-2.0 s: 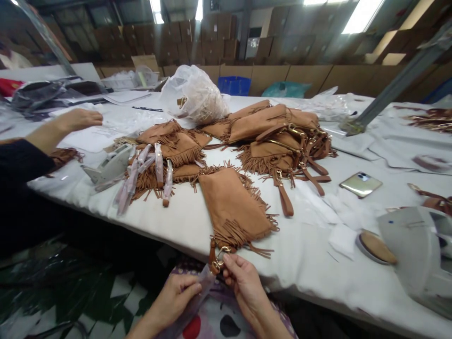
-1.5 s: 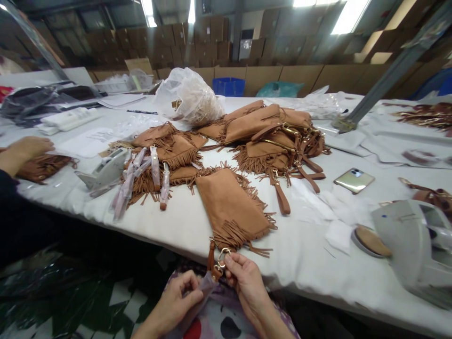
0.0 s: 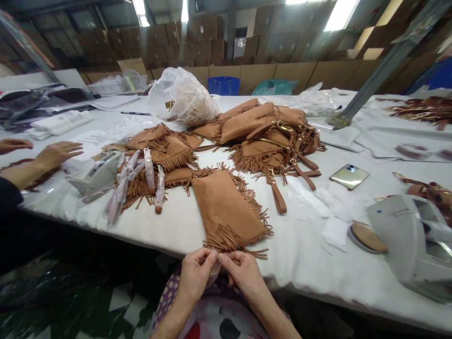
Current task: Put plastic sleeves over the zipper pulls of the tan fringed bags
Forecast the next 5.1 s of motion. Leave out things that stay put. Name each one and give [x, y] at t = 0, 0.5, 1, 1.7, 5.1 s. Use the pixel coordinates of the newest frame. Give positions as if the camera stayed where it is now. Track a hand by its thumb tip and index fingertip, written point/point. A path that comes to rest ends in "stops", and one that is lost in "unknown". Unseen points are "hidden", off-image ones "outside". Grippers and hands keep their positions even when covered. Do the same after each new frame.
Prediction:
long clear plastic sleeve: [210, 281] [201, 299] [193, 298] [207, 278] [210, 282]
left hand: [218, 251]/[218, 260] [214, 247]/[215, 258] [207, 263]/[210, 274] [208, 273]/[213, 267] [214, 275]/[211, 288]
right hand: [219, 253]/[220, 263] [221, 248]/[221, 271] [219, 246]/[219, 273] [210, 259]/[213, 274] unknown

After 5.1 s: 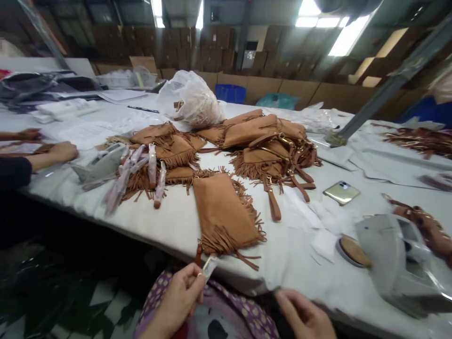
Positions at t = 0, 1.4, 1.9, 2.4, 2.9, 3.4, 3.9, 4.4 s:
long clear plastic sleeve: [205, 276] [195, 295] [200, 286] [209, 278] [207, 282] [195, 295] [204, 304] [200, 308]
left hand: [210, 269]/[205, 282] [205, 264]/[203, 276] [207, 267]/[205, 278] [206, 269]/[208, 281] [208, 266]/[202, 265] [208, 269]/[203, 268] [194, 260]/[202, 269] [199, 261]/[204, 267]

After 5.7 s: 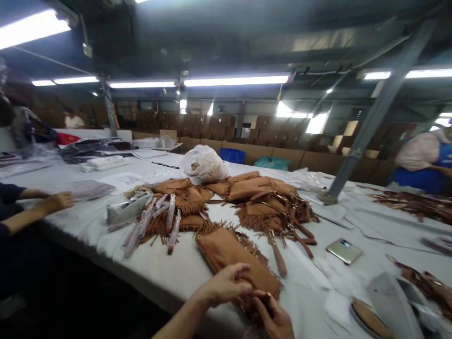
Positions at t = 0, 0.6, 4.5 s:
long clear plastic sleeve: [252, 331] [261, 338] hidden
left hand: [252, 294]/[254, 273] [262, 294]/[261, 306] [256, 300]/[258, 315]

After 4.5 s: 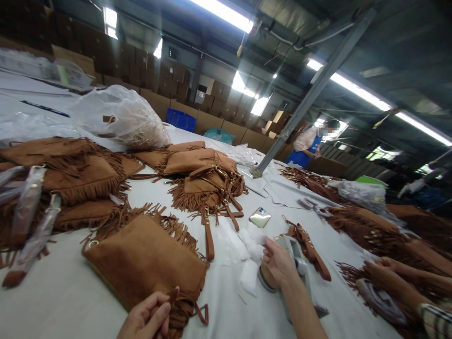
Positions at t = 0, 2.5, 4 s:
small translucent white sleeve: [254, 243] hidden [190, 292]
left hand: [170, 302]/[172, 312] outside/[178, 332] [163, 306]/[169, 311]
right hand: [263, 237]/[262, 243] outside [185, 294]/[180, 303]

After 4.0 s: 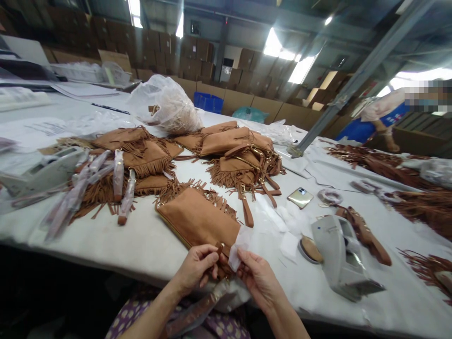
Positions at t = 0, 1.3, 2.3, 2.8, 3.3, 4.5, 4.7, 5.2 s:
tan fringed bag with wrist strap: [200, 223] [199, 223] [204, 231] stops
small translucent white sleeve: [240, 248] [233, 245] [181, 319] [195, 301] [192, 313] [194, 294] [189, 285] [193, 284]
left hand: [220, 253]/[224, 259] [226, 264]/[223, 268] [192, 295]/[191, 311] [194, 288]/[196, 310] [202, 279]/[204, 291] [194, 278]/[203, 258] [191, 275]/[195, 267] [192, 288]/[184, 303]
right hand: [236, 248]/[232, 255] [226, 258]/[225, 259] [201, 306]/[192, 296] [218, 289]/[210, 277] [220, 290]/[210, 281] unknown

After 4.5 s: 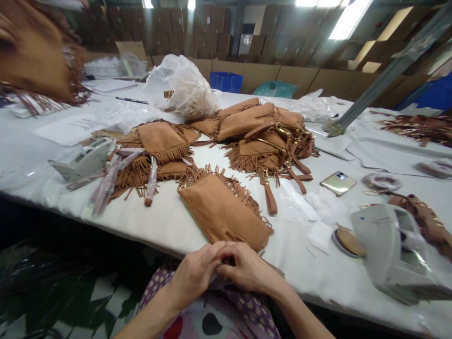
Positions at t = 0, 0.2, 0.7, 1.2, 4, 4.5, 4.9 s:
tan fringed bag with wrist strap: [225, 213] [223, 213] [223, 213] [222, 215] [222, 223] stops
small translucent white sleeve: [215, 274] [210, 266] [214, 265] [210, 267] [215, 277] [209, 278] [210, 277]
left hand: [215, 260]/[224, 242] [212, 256]/[215, 250] [213, 268]/[206, 281] [215, 272]/[204, 282] [218, 273]/[211, 287] [213, 278]/[210, 293] [214, 277]/[213, 291]

